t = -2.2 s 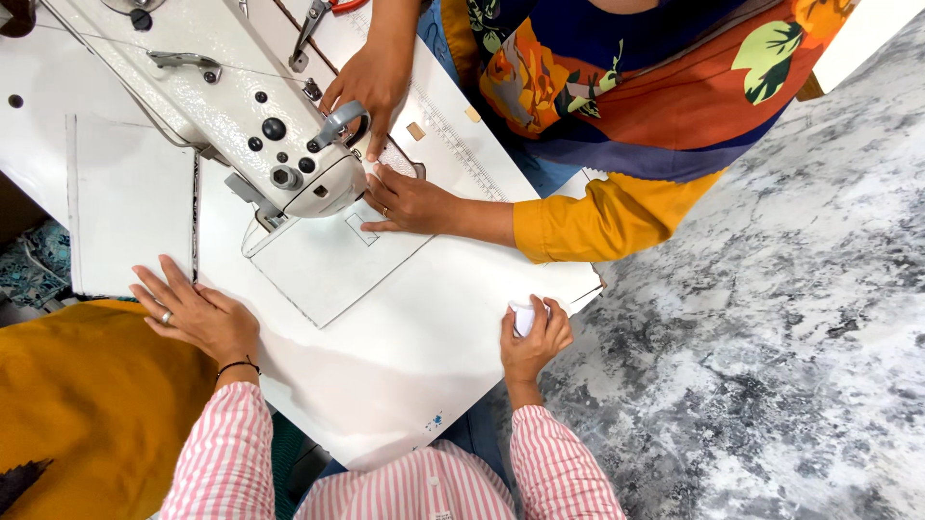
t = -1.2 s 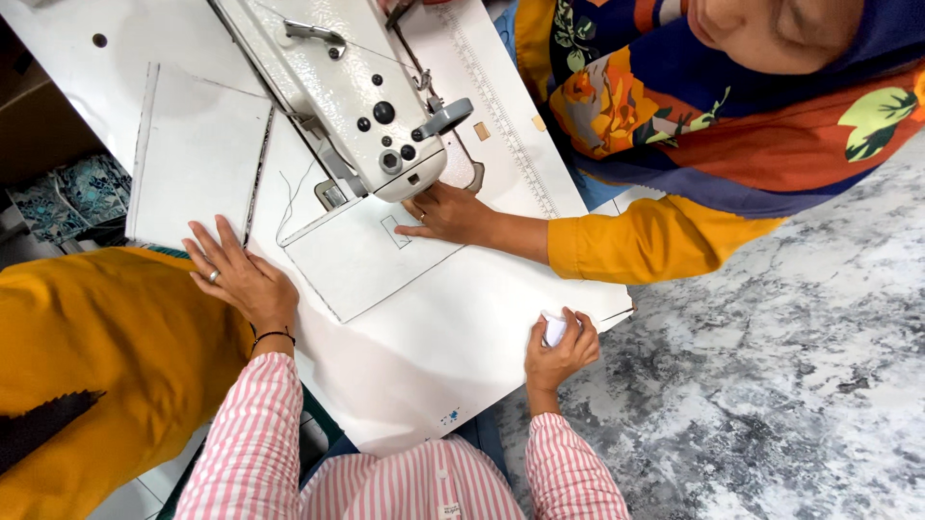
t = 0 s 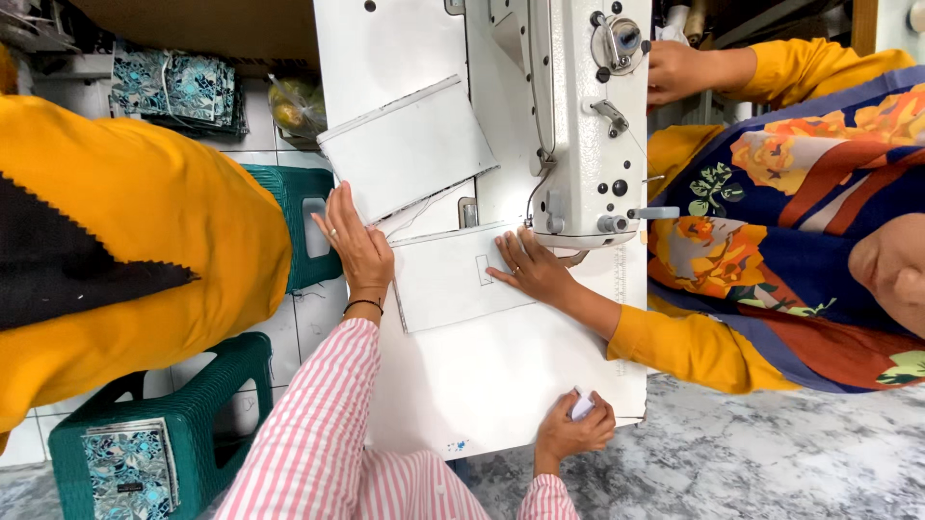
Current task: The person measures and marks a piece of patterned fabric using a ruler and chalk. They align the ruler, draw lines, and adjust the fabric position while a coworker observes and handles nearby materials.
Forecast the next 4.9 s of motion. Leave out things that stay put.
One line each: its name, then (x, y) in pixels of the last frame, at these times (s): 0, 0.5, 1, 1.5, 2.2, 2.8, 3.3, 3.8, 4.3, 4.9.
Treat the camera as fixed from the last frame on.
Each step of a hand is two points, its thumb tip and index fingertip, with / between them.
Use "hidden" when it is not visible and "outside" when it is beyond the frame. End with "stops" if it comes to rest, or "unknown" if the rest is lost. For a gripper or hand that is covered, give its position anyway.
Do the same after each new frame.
sewn patterned fabric panel with white backing and stitched rectangle: (460, 276) (460, 276) (460, 276) (460, 276) (501, 341) (505, 415) (462, 481) outside outside outside
white tape measure: (581, 406) (582, 395) (575, 399) (555, 393) (528, 392) (585, 422) (662, 464) outside outside outside
plain white-backed fabric panel: (409, 149) (432, 129) stops
left hand: (375, 233)/(349, 182) (385, 221)/(369, 187) (401, 351)/(393, 324) (419, 350)/(426, 333) (474, 380)/(468, 370) (449, 468)/(413, 404) outside/(444, 451) outside outside outside
right hand: (573, 395)/(592, 397) (573, 385)/(593, 387) (569, 388)/(585, 390) (545, 389)/(559, 378) (519, 401)/(533, 372) (558, 366)/(558, 347) (651, 453)/(635, 422) outside outside outside

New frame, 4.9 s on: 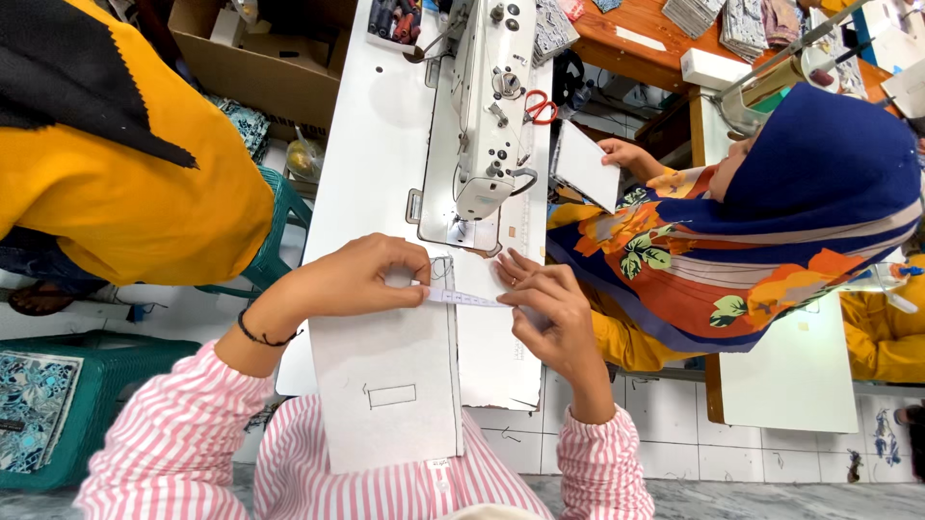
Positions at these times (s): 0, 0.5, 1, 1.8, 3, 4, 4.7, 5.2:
sewn patterned fabric panel with white backing and stitched rectangle: (384, 368) (392, 371) (395, 371) (394, 372) (393, 371) (369, 354) (377, 293) (353, 278)
white tape measure: (470, 299) (489, 306) (496, 300) (497, 300) (494, 299) hidden (451, 355) (419, 342)
left hand: (422, 299)/(416, 292) (431, 312)/(423, 300) (457, 302)/(427, 306) (454, 303)/(428, 306) (453, 304)/(427, 306) (400, 236)/(404, 231) (342, 297)/(360, 295) (319, 290)/(332, 283)
right hand: (514, 316)/(503, 296) (494, 299)/(495, 302) (504, 299)/(510, 299) (505, 300)/(511, 298) (503, 297)/(509, 295) (438, 391)/(462, 390) (429, 315)/(431, 330) (430, 308)/(435, 292)

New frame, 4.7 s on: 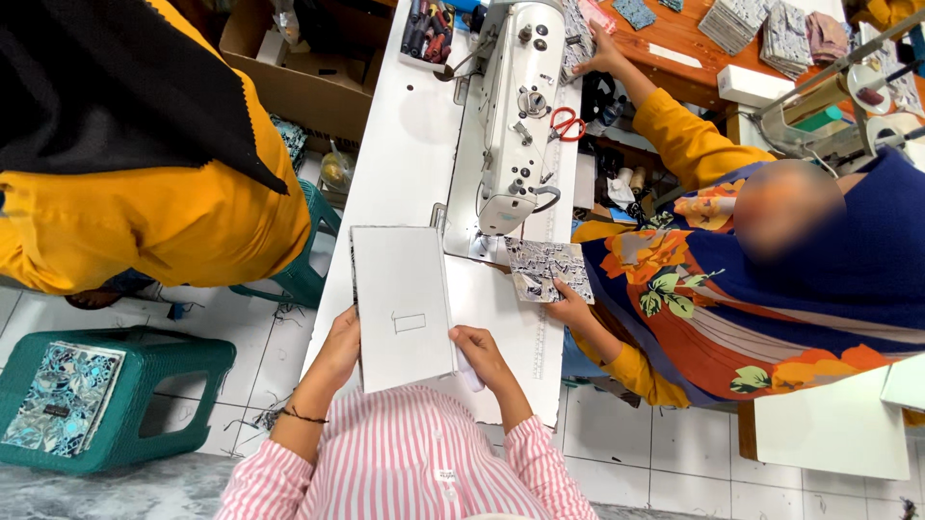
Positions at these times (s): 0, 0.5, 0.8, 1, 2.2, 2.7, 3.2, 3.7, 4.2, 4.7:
sewn patterned fabric panel with white backing and stitched rectangle: (402, 306) (381, 290) (426, 267) (420, 290) (417, 297) (478, 301) (450, 310) (450, 322) (421, 260) (428, 308)
white tape measure: (470, 376) (440, 360) stops
left hand: (370, 309)/(387, 308) (350, 300)/(362, 294) (391, 318)/(396, 284) (351, 299)/(361, 285) (306, 282)/(335, 269) (428, 405)/(412, 304) (362, 308)/(375, 286) (431, 276)/(420, 239) (362, 225)/(358, 220) (391, 299)/(386, 273)
right hand: (451, 334)/(451, 349) (453, 327)/(459, 311) (404, 337)/(441, 276) (470, 307)/(463, 292) (503, 321)/(493, 300) (488, 322)/(491, 306) (533, 326)/(528, 298) (513, 320)/(499, 295) (480, 307)/(475, 273) (481, 291)/(478, 279)

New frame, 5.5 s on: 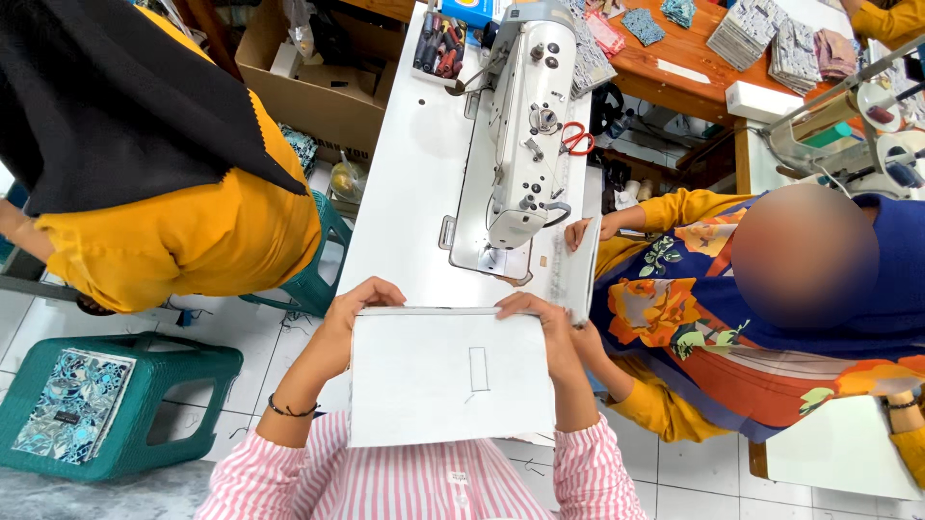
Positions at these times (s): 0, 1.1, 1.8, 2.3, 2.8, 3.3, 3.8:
sewn patterned fabric panel with white backing and stitched rectangle: (451, 376) (445, 350) (452, 357) (460, 352) (458, 339) (453, 292) (453, 293)
left hand: (401, 329)/(398, 309) (384, 294)/(390, 292) (374, 288)/(402, 295) (401, 311)/(394, 285) (405, 323)/(400, 315) (412, 279)/(407, 275) (420, 313)/(424, 305)
right hand: (503, 344)/(504, 321) (528, 329)/(521, 313) (527, 323)/(522, 317) (526, 315)/(518, 315) (507, 318)/(532, 326) (475, 318)/(488, 282) (477, 317)/(485, 289)

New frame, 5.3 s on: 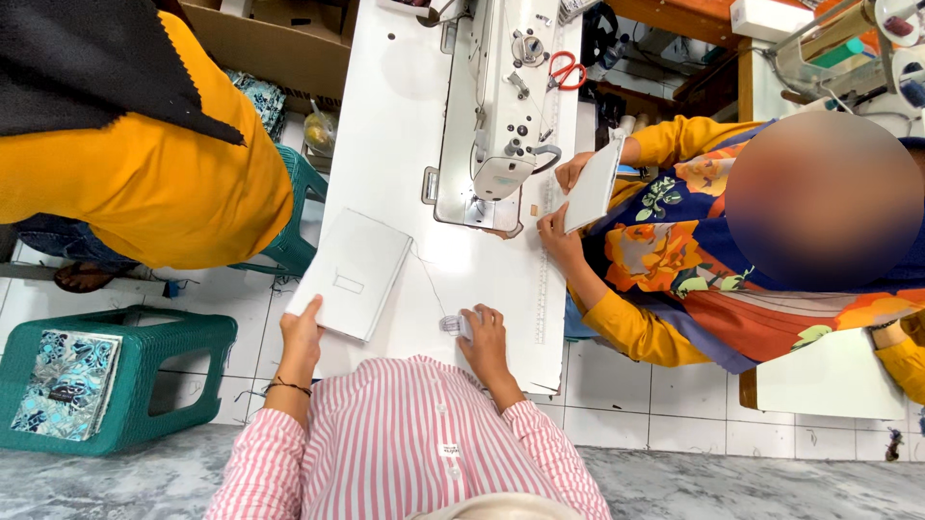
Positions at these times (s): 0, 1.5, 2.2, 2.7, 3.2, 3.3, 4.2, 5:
sewn patterned fabric panel with white backing and stitched rectangle: (351, 274) (424, 294) (424, 295) (432, 298) stops
white tape measure: (455, 325) (463, 282) stops
left hand: (321, 296)/(318, 289) (439, 247)/(431, 250) (438, 245)/(431, 245) (437, 243)/(432, 244) (438, 243)/(432, 244) (437, 242)/(432, 243) (438, 235)/(442, 237) (441, 243)/(441, 238)
right hand: (460, 341)/(463, 311) (481, 306)/(475, 311) (475, 303)/(474, 312) (485, 315)/(485, 321) (483, 311)/(481, 317) (483, 311)/(482, 316) (499, 301)/(483, 315) (483, 303)/(486, 309)

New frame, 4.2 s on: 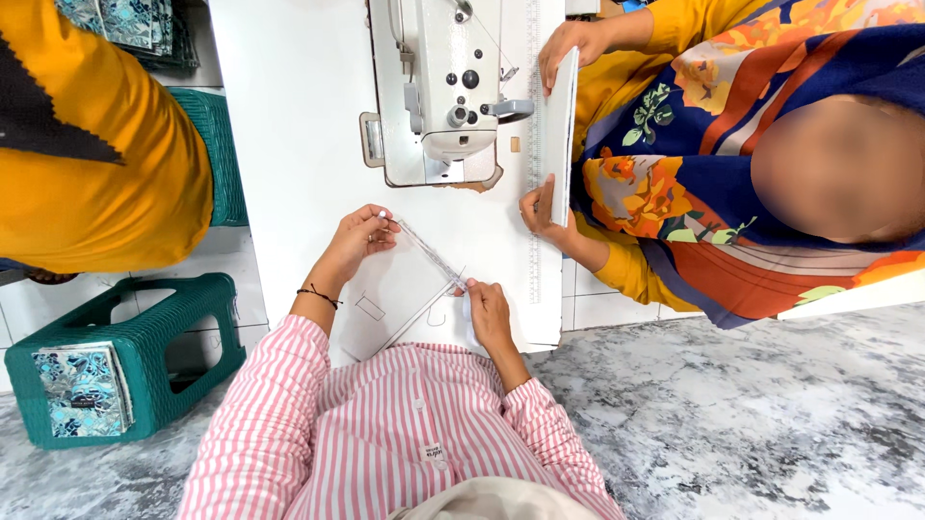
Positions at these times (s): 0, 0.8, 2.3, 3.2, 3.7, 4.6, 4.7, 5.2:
left hand: (384, 219)/(389, 219) (391, 227)/(388, 221) (393, 228)/(387, 218) (392, 226)/(387, 215) (393, 227)/(387, 215) (391, 226)/(387, 215) (391, 226)/(386, 215) (384, 229)/(367, 191)
right hand: (472, 280)/(458, 294) (453, 286)/(459, 289) (455, 284)/(459, 290) (448, 290)/(458, 289) stops

